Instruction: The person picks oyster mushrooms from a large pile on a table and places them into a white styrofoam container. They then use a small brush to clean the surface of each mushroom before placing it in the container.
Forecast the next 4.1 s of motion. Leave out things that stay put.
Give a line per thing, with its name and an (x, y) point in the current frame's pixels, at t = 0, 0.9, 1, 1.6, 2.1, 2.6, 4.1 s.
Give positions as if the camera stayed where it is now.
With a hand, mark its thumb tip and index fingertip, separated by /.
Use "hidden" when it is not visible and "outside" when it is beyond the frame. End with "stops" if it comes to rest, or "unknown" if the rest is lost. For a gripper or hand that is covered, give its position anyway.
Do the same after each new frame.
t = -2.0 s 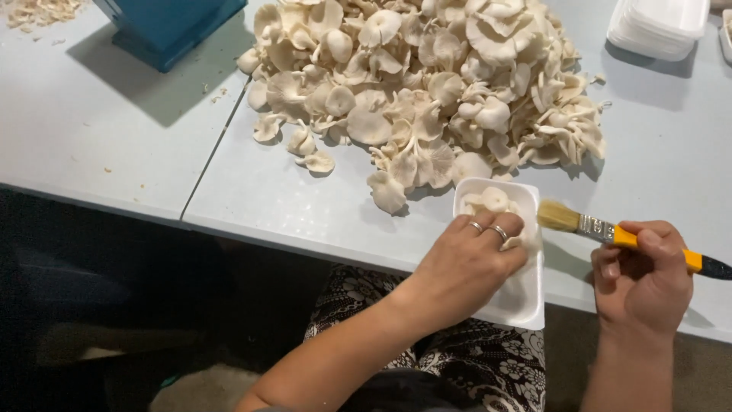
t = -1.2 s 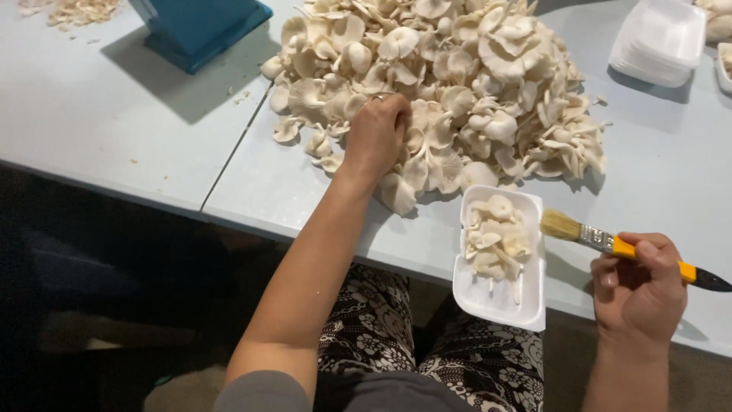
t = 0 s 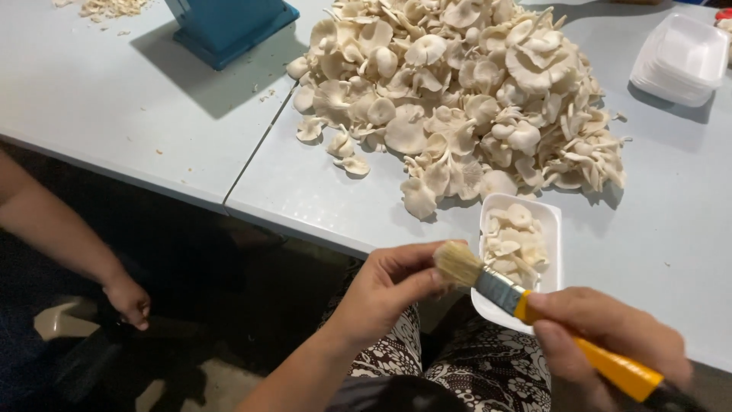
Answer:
yellow-handled paintbrush: (549, 320) (648, 250) (637, 252) (640, 260) (651, 281) (632, 314) (646, 275)
small cream oyster mushroom: (444, 275) hidden hidden (500, 285) (500, 285) (500, 285) hidden
small round-capped oyster mushroom: hidden hidden hidden hidden (436, 164) (466, 254) (493, 289)
left hand: (443, 280)/(460, 250) (500, 274)/(524, 264) (502, 275)/(515, 268) (412, 120)/(415, 109) (436, 177)/(441, 165) (459, 268)/(470, 253) (436, 117)/(439, 110)
right hand: (545, 323)/(537, 300) (664, 251)/(658, 251) (649, 250)/(644, 250) (650, 260)/(641, 259) (667, 288)/(659, 278) (648, 332)/(636, 307) (668, 275)/(657, 279)

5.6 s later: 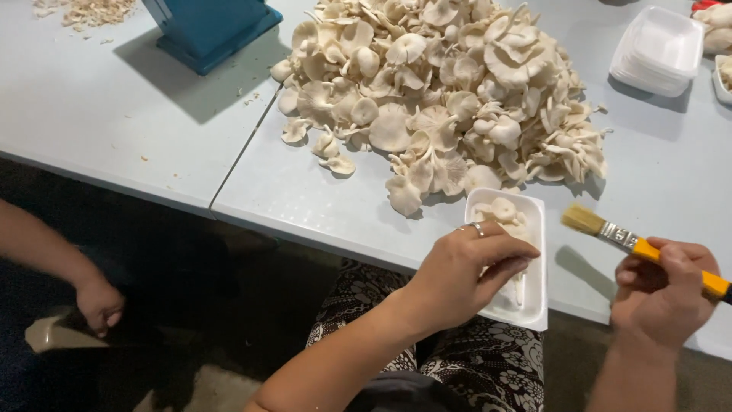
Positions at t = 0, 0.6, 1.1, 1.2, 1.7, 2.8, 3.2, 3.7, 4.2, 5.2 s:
yellow-handled paintbrush: (648, 250) (641, 275) (652, 272) (656, 269) (656, 263) (658, 266) (659, 267) (659, 269) (665, 277) hidden
small pale oyster mushroom: (503, 264) (495, 274) (490, 280) stops
broad-capped oyster mushroom: (295, 130) (295, 130) (295, 130) (295, 130) hidden (289, 135) (290, 129) (311, 110) (516, 237) (491, 228)
left hand: (525, 267)/(536, 255) (501, 287)/(510, 288) (463, 241)/(475, 220) (404, 189)/(409, 170) (304, 136)/(299, 110) (294, 136)/(291, 105) (308, 135)/(288, 115) (322, 123)/(312, 109) (510, 253)/(517, 219) (498, 249)/(495, 183)
right hand: (668, 253)/(668, 258) (659, 273)/(641, 268) (678, 275)/(660, 274) (681, 274)/(665, 271) (678, 266)/(661, 270) (680, 270)/(663, 270) (677, 267)/(662, 269) (677, 268)/(660, 267) (696, 285)/(675, 276) unknown

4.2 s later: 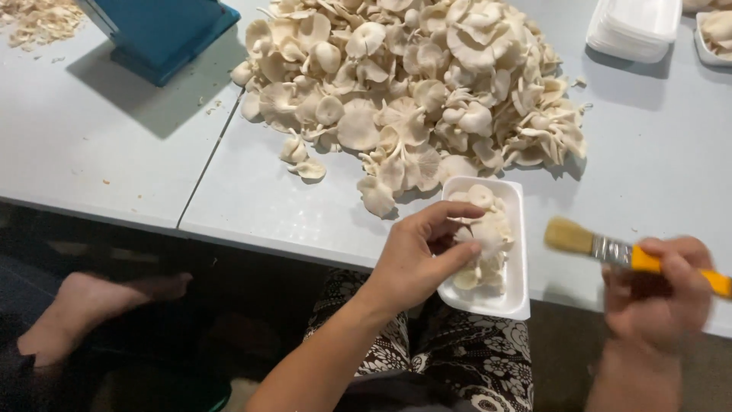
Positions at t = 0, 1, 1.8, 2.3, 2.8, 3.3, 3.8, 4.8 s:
yellow-handled paintbrush: (644, 260) hidden (638, 238) (638, 235) (636, 236) (638, 238) (579, 333) (644, 315)
broad-capped oyster mushroom: (485, 235) (453, 231) (503, 275) stops
small round-capped oyster mushroom: (329, 110) (329, 110) (329, 110) (329, 110) (329, 112) (363, 180) (456, 270) (451, 258)
left hand: (479, 252)/(485, 215) (461, 253)/(450, 185) (464, 245)/(467, 223) (274, 139)/(277, 131) (316, 133)/(314, 129) (373, 190)/(347, 180) (451, 264)/(449, 257) (451, 263)/(447, 253)

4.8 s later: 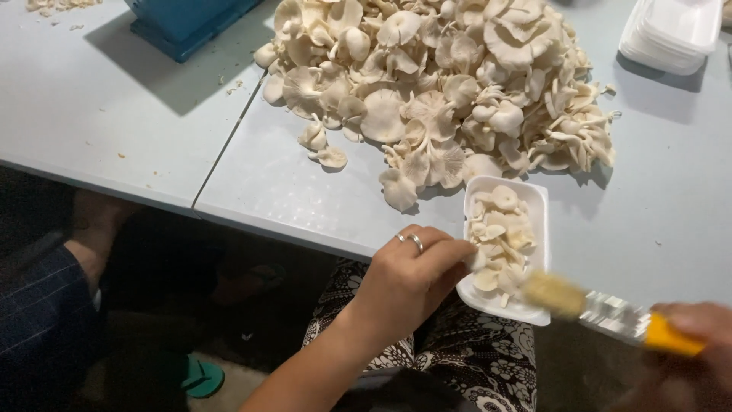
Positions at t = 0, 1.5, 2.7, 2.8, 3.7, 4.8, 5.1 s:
yellow-handled paintbrush: (661, 332) (644, 265) (645, 260) (641, 258) (630, 239) stops
left hand: (474, 264)/(472, 254) (302, 154)/(302, 132) (332, 157)/(327, 126) (333, 157)/(328, 126) (337, 159)/(324, 125) stops
right hand: (679, 322)/(670, 348) (671, 253)/(651, 267) (665, 248)/(649, 261) (661, 246)/(647, 260) (644, 252)/(633, 240) (644, 246)/(635, 236) (646, 243)/(637, 235)

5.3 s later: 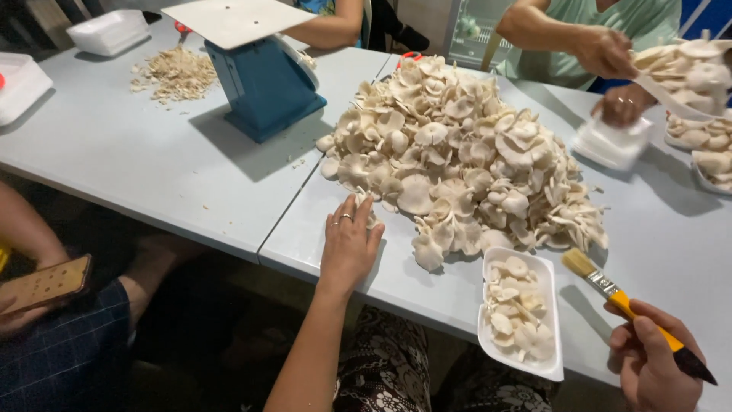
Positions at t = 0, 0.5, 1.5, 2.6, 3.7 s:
left hand: (381, 226)/(370, 198) (380, 225)/(364, 196) (382, 231)/(383, 224) stops

